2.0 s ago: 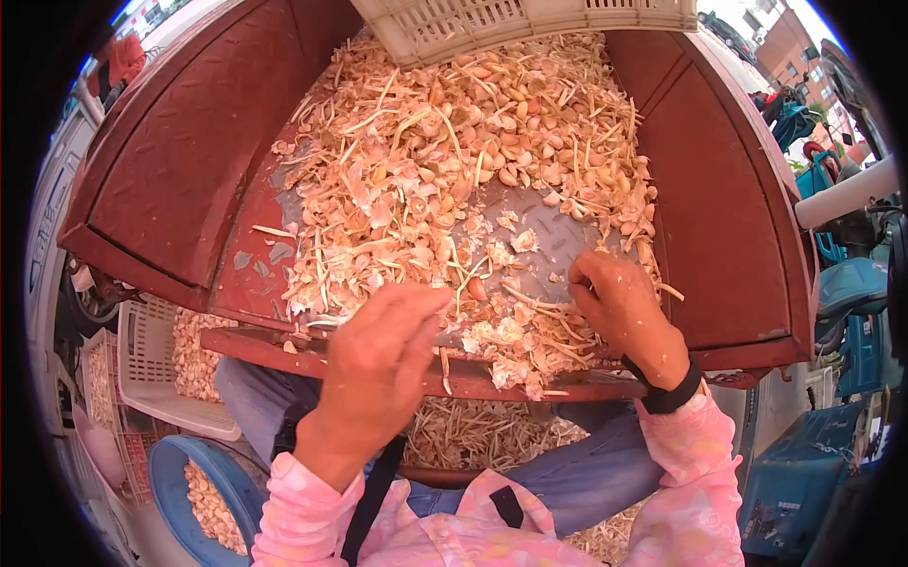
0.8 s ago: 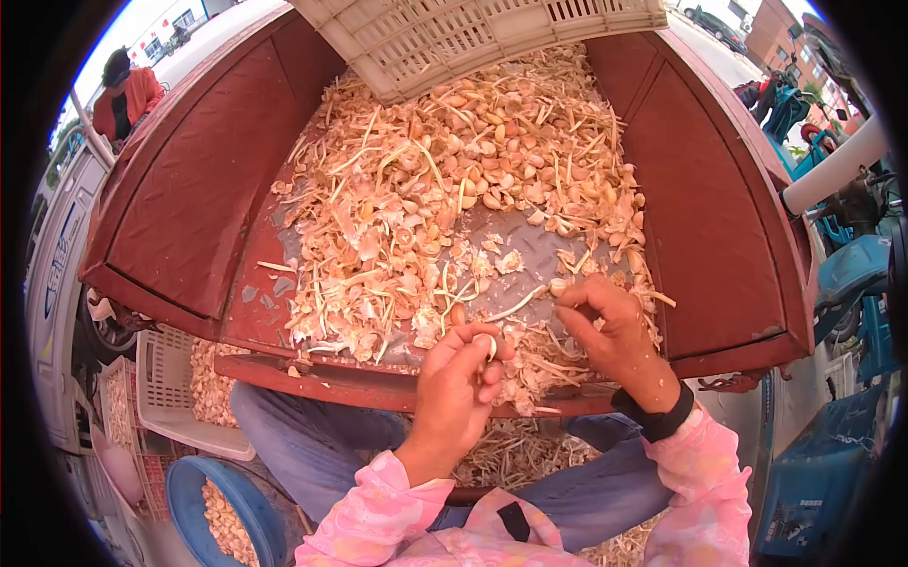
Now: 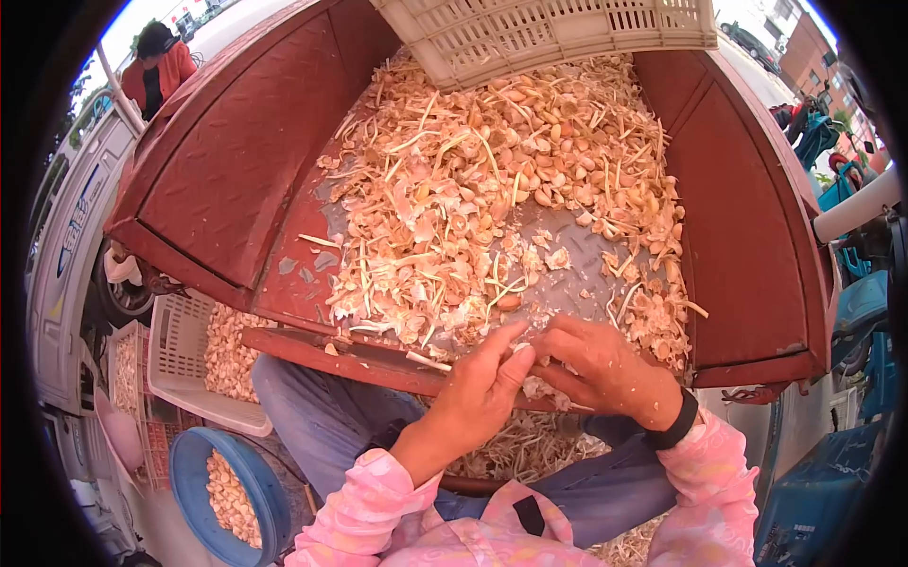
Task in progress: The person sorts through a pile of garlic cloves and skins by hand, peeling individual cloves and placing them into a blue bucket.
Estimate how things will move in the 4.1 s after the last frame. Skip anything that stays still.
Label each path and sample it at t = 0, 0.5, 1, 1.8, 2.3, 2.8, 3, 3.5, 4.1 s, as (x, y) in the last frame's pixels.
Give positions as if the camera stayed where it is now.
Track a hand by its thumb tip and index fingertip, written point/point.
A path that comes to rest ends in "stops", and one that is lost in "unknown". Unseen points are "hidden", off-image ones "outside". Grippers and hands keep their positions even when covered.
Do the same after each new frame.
small garlic clove: (522, 347) (527, 330) (367, 334) (496, 360) (507, 368) (512, 389) (372, 385) hidden hidden
brownish garlic clove: (508, 301) (508, 301) (508, 301) (508, 301) (508, 301) (508, 301) (508, 301) (481, 330) (461, 321)
left hand: (527, 350)/(527, 323) (522, 323)/(540, 326) (348, 331)/(376, 320) (498, 348)/(515, 336) (502, 331)/(538, 334) (502, 336)/(535, 341) (353, 333)/(383, 338) (459, 346)/(442, 305) (447, 304)/(474, 312)
right hand: (546, 369)/(541, 350) (538, 351)/(540, 331) (553, 292)/(555, 279) (573, 289)/(570, 277) (616, 310)/(618, 306) (548, 351)/(550, 335) (553, 289)/(552, 272) (507, 329)/(506, 325) (496, 274)/(497, 267)

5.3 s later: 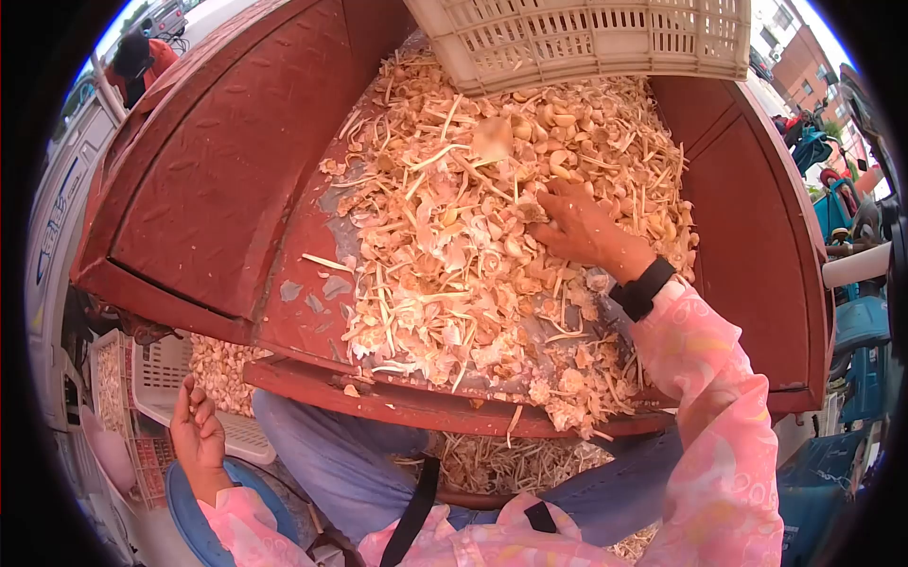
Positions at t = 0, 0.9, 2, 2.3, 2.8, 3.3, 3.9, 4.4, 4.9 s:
plump white garlic clove: hidden hidden hidden (577, 390) (506, 478) (480, 470) hidden hidden hidden
left hand: (179, 385)/(187, 374) (252, 414)/(260, 394) (553, 354)/(556, 336) (539, 430)/(558, 427) (492, 451)/(520, 456) (473, 448)/(497, 461) (475, 470)/(478, 463) (501, 467)/(501, 461) (495, 476)/(494, 466)
right hand: (537, 230)/(542, 206) (599, 361)/(600, 352) (607, 352)/(609, 344) (587, 400)/(595, 389) (561, 503)/(559, 486) (535, 471)/(531, 464) (520, 483)/(515, 477) (504, 490)/(501, 484) (530, 493)/(529, 488)

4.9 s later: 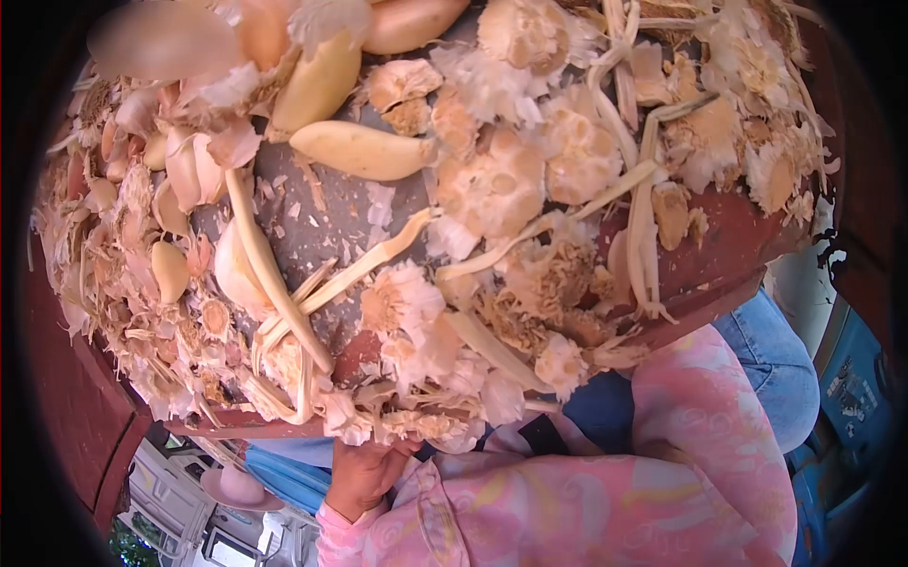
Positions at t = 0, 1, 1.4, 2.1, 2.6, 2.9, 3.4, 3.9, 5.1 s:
cream garlic clove: (241, 269) (241, 269) (253, 245) (310, 154) hidden hidden hidden (447, 287) hidden
yellow garlic clove: (362, 149) (362, 149) (362, 149) (362, 149) (362, 149) (385, 159) (448, 188) (454, 150) hidden

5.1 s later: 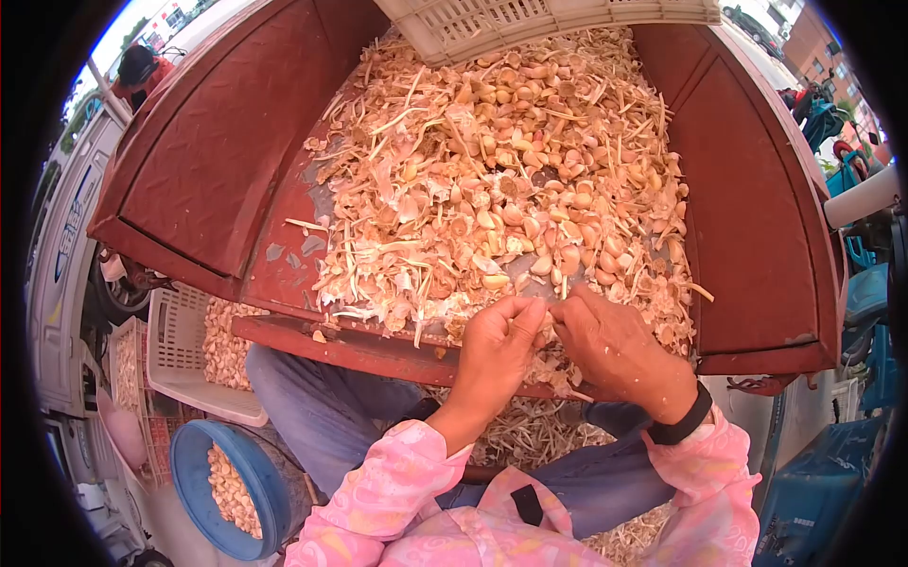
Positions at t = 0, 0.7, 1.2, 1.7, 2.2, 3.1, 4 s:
pale garlic clove: hidden hidden (499, 307) (515, 300) (506, 324) (473, 422) hidden
left hand: (542, 308)/(551, 314) (190, 451)/(195, 453) (407, 368)/(397, 316) (518, 302)/(518, 285) (503, 329)/(504, 318) (470, 416)/(487, 398) (355, 320)/(381, 313)
right hand: (568, 331)/(572, 323) (506, 286)/(505, 277) (501, 314)/(511, 301) (537, 310)/(529, 291) (563, 292)/(572, 280) (503, 375)/(495, 361) (507, 342)/(490, 320)

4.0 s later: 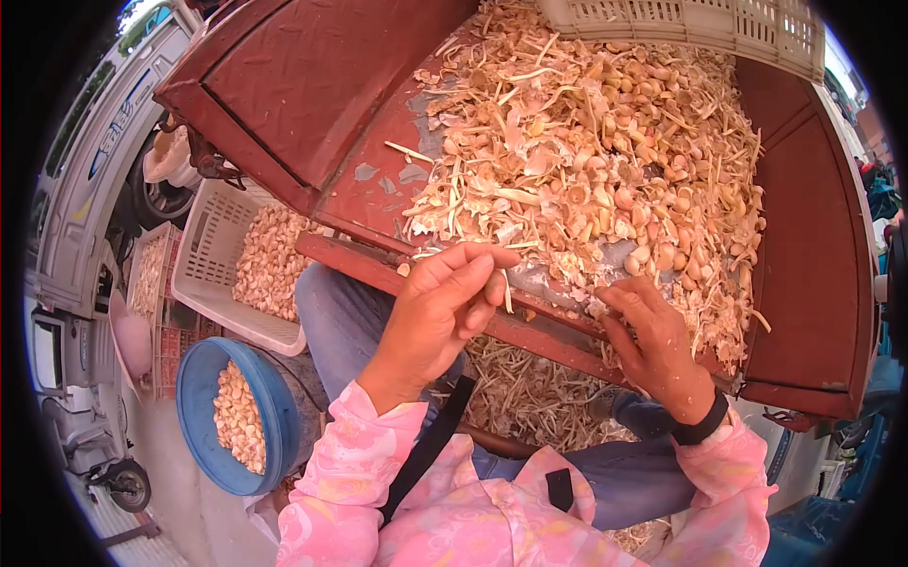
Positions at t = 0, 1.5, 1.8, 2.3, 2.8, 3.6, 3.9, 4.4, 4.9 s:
pinkish garlic clove: hidden hidden hidden hidden hidden hidden (658, 281) (648, 275) (633, 266)
left hand: (482, 258)/(509, 259) (430, 281)/(432, 264) (426, 284)/(429, 268) (268, 348)/(292, 331) (319, 337)/(321, 307) (647, 278)/(644, 259) (658, 286)/(656, 267) (645, 280)/(639, 266) (621, 263)/(628, 254)
right hand: (612, 319)/(606, 293) (519, 294)/(518, 280) (509, 297)/(509, 285) (451, 383)/(438, 367) outside (703, 311)/(698, 303) (674, 298)/(674, 280) (661, 292)/(667, 273) (640, 296)/(650, 272)

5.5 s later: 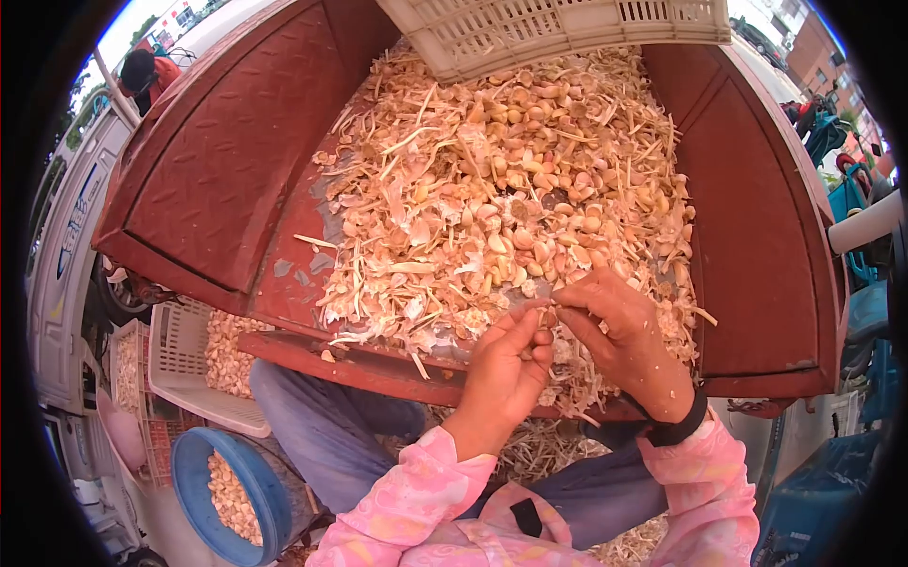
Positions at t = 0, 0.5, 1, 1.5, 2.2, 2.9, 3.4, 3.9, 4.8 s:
pinkish garlic clove: (548, 315) (556, 352) hidden hidden hidden hidden hidden hidden hidden
white garlic clove: hidden hidden hidden hidden (493, 338) (597, 451) hidden hidden (505, 332)
left hand: (527, 313)/(540, 299) (550, 349)/(561, 339) (189, 363)/(187, 354) (561, 305)/(568, 289) (487, 322)/(505, 305) (572, 451)/(610, 424) unknown
right hand: (567, 320)/(563, 296) (571, 346)/(569, 332) (574, 308)/(573, 302) (581, 291)/(570, 281) (560, 300)/(559, 293) (574, 274)/(564, 259) unknown

